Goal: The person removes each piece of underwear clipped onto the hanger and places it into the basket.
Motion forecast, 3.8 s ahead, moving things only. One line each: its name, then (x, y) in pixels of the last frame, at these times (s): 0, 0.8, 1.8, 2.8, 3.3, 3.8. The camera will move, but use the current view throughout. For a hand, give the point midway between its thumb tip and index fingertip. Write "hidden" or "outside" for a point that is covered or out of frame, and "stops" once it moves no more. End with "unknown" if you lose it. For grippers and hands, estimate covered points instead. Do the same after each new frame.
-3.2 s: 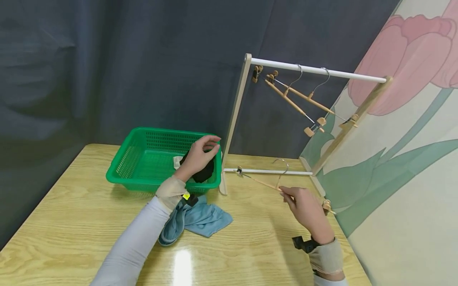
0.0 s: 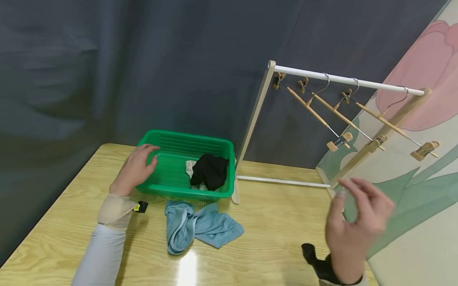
light blue underwear: (198, 226) (187, 225) (181, 231) (208, 151) (207, 147) (197, 167)

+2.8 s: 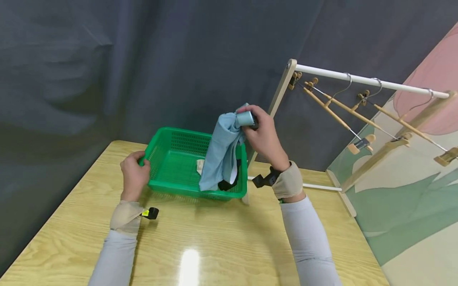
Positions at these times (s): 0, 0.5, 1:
light blue underwear: (223, 151) (221, 147) (209, 167)
right hand: (246, 119) (236, 125) (221, 155)

